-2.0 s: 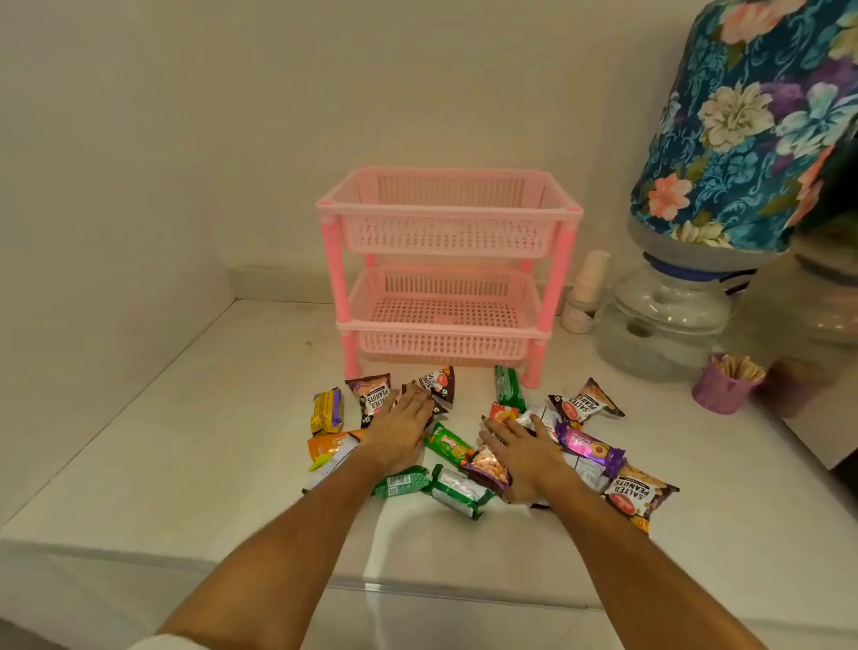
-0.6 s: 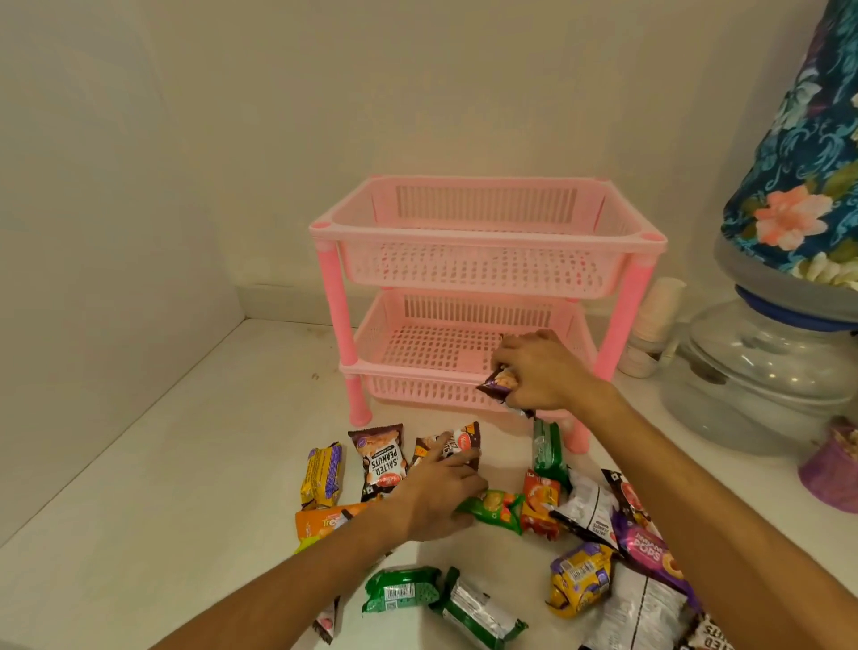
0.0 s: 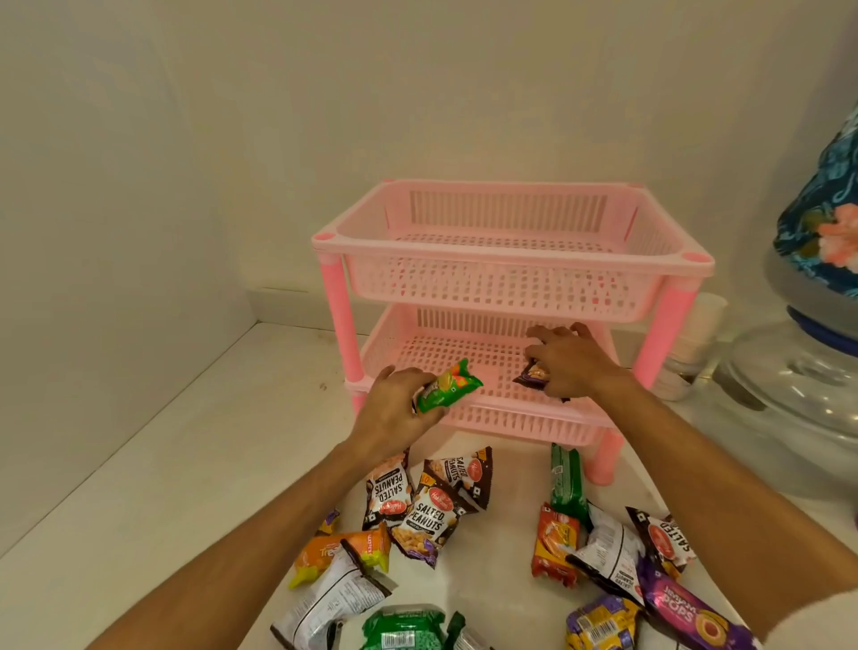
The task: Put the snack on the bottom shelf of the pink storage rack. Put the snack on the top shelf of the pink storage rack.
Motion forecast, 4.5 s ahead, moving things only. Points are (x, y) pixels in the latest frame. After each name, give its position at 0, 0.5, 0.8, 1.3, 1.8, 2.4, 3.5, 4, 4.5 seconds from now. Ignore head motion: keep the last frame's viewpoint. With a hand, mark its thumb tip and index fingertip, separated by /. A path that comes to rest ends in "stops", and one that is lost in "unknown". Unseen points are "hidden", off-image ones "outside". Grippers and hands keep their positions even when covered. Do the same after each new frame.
brown salted peanuts packet: (536, 374) (548, 390) (553, 389) (561, 389) stops
small bright green snack packet: (446, 389) (433, 341) (430, 327) (419, 354) (415, 363) (409, 375) stops
brown salted peanuts packet: (429, 519) (429, 519) (429, 519) (429, 519) (429, 519) (424, 524) (470, 337) (591, 190) (605, 257)
brown salted peanuts packet: (387, 490) (387, 490) (387, 490) (387, 490) (387, 490) hidden (401, 481) (429, 367) (416, 236)
left hand: (447, 407)/(438, 382) (436, 351)/(424, 349) (433, 337)/(418, 350) (413, 363)/(402, 364) (420, 350)/(405, 356) (419, 447)/(420, 417) (375, 492)/(401, 461) (421, 382)/(427, 338) (402, 254)/(395, 212)
right hand: (550, 387)/(531, 360) (556, 399)/(534, 369) (528, 387)/(510, 354) (476, 466)/(462, 446) (478, 506)/(470, 497) (447, 544)/(421, 492) (487, 350)/(483, 300) (599, 200)/(618, 176) (588, 246)/(584, 201)

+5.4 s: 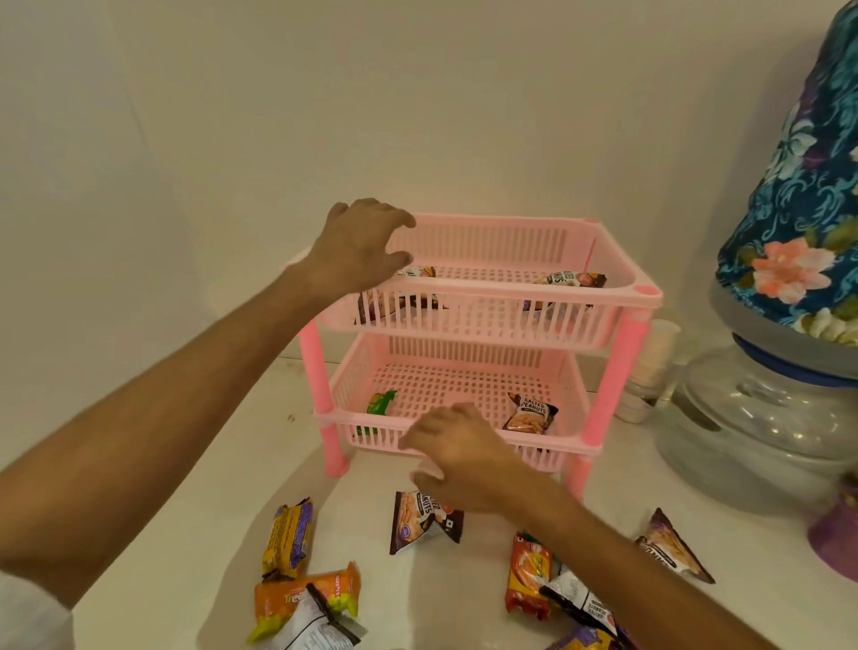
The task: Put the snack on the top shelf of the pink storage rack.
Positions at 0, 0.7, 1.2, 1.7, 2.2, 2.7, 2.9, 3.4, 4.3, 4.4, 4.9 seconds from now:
brown salted peanuts packet: (425, 517) (423, 515) (427, 510) (431, 513) (416, 397) (477, 225) (489, 229) (501, 248) (499, 272) stops
orange and yellow biscuit packet: (307, 596) (307, 596) (335, 600) (336, 598) (350, 538) (397, 368) (402, 276) (455, 222) (461, 281) (463, 283) (489, 284)
left hand: (409, 254)/(408, 220) (401, 507)/(413, 480) (348, 594)/(347, 546) (323, 615)/(321, 584) (363, 538)/(351, 528) (408, 349)/(403, 335) (404, 248)/(401, 244) (451, 181)/(438, 200) (481, 258)/(456, 258) (484, 263)/(460, 264) (497, 276)/(494, 274)
right hand: (413, 473)/(401, 443) (448, 536)/(438, 486) (438, 540)/(450, 500) (445, 521)/(449, 493) (433, 409)/(429, 368) (496, 235)/(506, 209) (510, 241)/(523, 234) (513, 242)/(525, 244) (520, 204)/(522, 217) (520, 197)/(521, 209) (531, 190)/(528, 196)

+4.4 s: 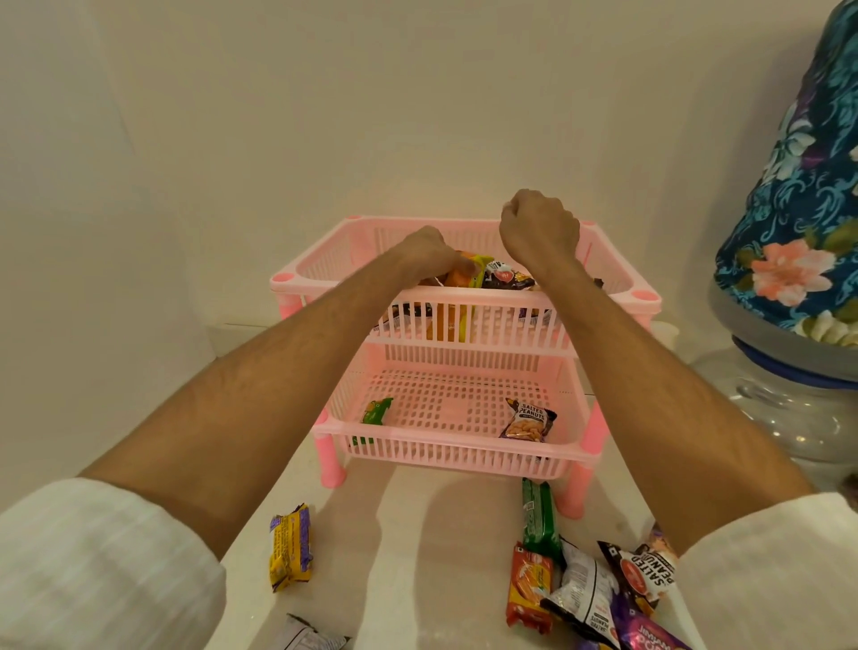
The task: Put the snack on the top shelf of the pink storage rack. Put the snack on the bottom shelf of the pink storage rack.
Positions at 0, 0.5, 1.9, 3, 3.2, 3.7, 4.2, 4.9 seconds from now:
orange and yellow biscuit packet: (457, 291) (483, 291) (462, 319) stops
dark green biscuit packet: (539, 516) (539, 516) (539, 516) (514, 503) (498, 500) (457, 508) (455, 427) (474, 400)
white-backed peanuts packet: (308, 635) (308, 635) (308, 635) (308, 635) (308, 635) (308, 635) outside (410, 411)
left hand: (479, 269)/(454, 271) (492, 283)/(489, 280) (381, 476)/(368, 486) (320, 536)/(296, 517) (333, 539)/(306, 515) (349, 596)/(315, 537) outside/(309, 610) (429, 406)/(410, 370)
right hand: (514, 202)/(515, 213) (524, 195)/(522, 201) (454, 438)/(450, 442) (521, 532)/(521, 482) (503, 528)/(499, 479) (461, 499)/(457, 466) (466, 417)/(464, 401) (477, 397)/(481, 384)

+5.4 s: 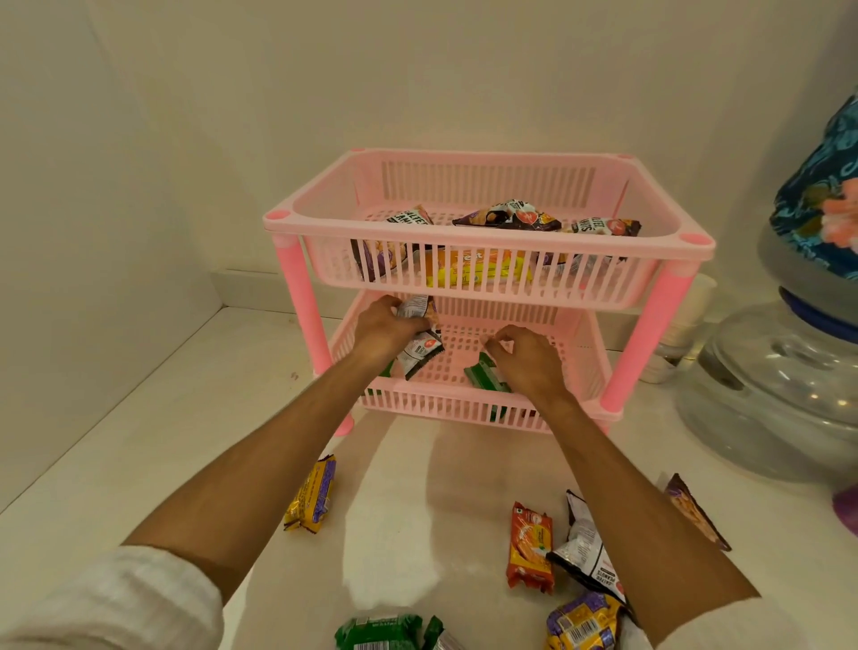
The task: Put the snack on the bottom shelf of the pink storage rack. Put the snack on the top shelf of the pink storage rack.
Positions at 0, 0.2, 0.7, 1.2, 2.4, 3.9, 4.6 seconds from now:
white-backed peanuts packet: (416, 338) (422, 338) (431, 369) stops
red and orange biscuit packet: (531, 547) (531, 547) (531, 547) (531, 547) (499, 489) (565, 198) (563, 206)
green and silver biscuit packet: (440, 637) (440, 637) (440, 637) (440, 637) (481, 623) (412, 146) (384, 208)
left hand: (431, 320)/(406, 307) (436, 323)/(415, 314) (434, 354)/(418, 343) (442, 440)/(442, 398) (472, 624)/(489, 605) (406, 179)/(401, 143) (385, 209)/(390, 182)
right hand: (486, 337)/(494, 339) (493, 338)/(492, 340) (505, 386)/(498, 383) (501, 513)/(501, 475) (496, 523)/(485, 439) (561, 216)/(555, 171) (507, 224)/(489, 167)

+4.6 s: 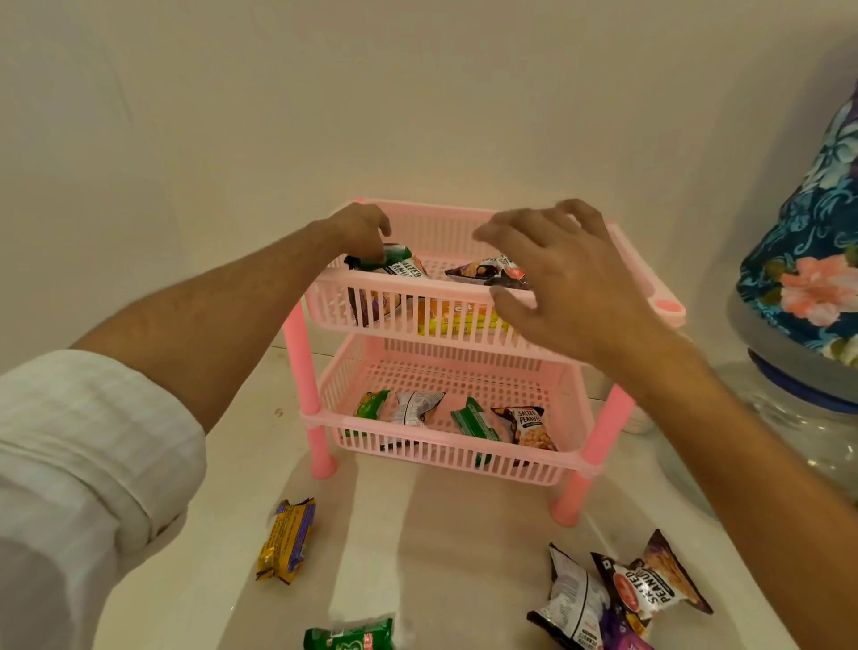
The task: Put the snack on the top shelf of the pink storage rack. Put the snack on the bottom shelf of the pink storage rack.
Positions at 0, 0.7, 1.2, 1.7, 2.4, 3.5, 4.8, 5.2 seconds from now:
green biscuit packet: (350, 637) (350, 637) (350, 637) (355, 649) (389, 457) (396, 356) hidden (375, 374)
white-backed peanuts packet: (572, 602) (572, 602) (562, 624) (526, 585) (462, 535) (455, 371) (432, 374) (432, 374)
left hand: (382, 257)/(387, 232) (422, 356)/(427, 333) (412, 600)/(420, 544) outside/(365, 627) (399, 458)/(393, 423) (394, 363)/(391, 338) (393, 362)/(393, 350) (426, 437)/(428, 420)
right hand: (496, 285)/(481, 233) (565, 580)/(513, 538) (578, 604)/(534, 562) (542, 607)/(522, 540) (460, 553)/(442, 500) (445, 377)/(454, 346) (441, 416)/(440, 389) (478, 494)/(479, 456)

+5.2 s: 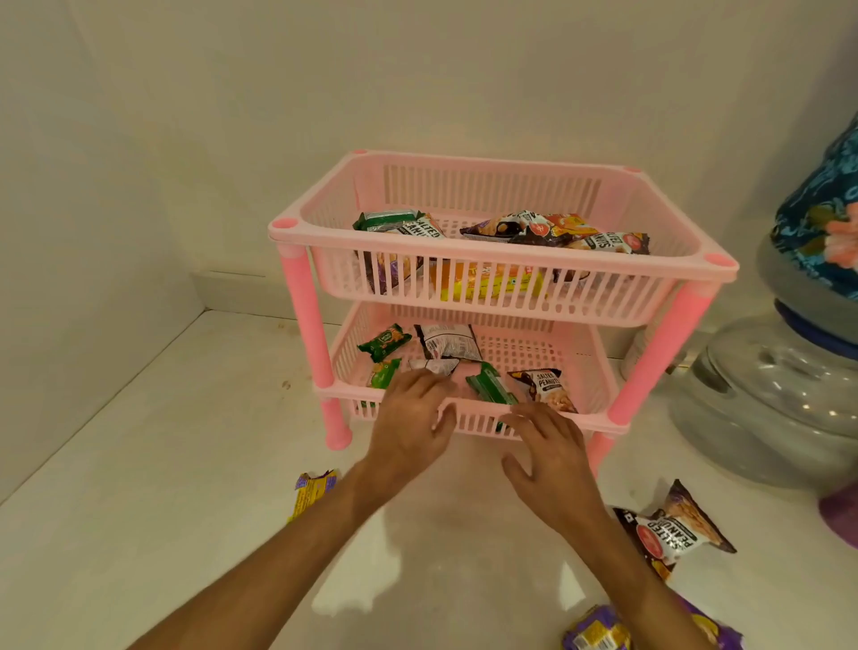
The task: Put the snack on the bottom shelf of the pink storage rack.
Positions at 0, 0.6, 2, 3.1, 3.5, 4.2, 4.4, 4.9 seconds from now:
yellow and purple biscuit packet: (598, 631) (598, 631) (456, 535) (492, 393) (502, 353) (507, 345) stops
brown salted peanuts packet: hidden outside (565, 585) (556, 400) (553, 350) stops
brown salted peanuts packet: (673, 531) (673, 531) (673, 531) (673, 531) (673, 531) (660, 527) (658, 526) (643, 545)
purple biscuit packet: (706, 627) (674, 630) (529, 508) stops
left hand: (451, 406)/(451, 389) (560, 613)/(563, 551) (472, 546)/(463, 506) unknown
right hand: (507, 461)/(505, 422) (635, 616)/(681, 571) (544, 569)/(548, 520) unknown

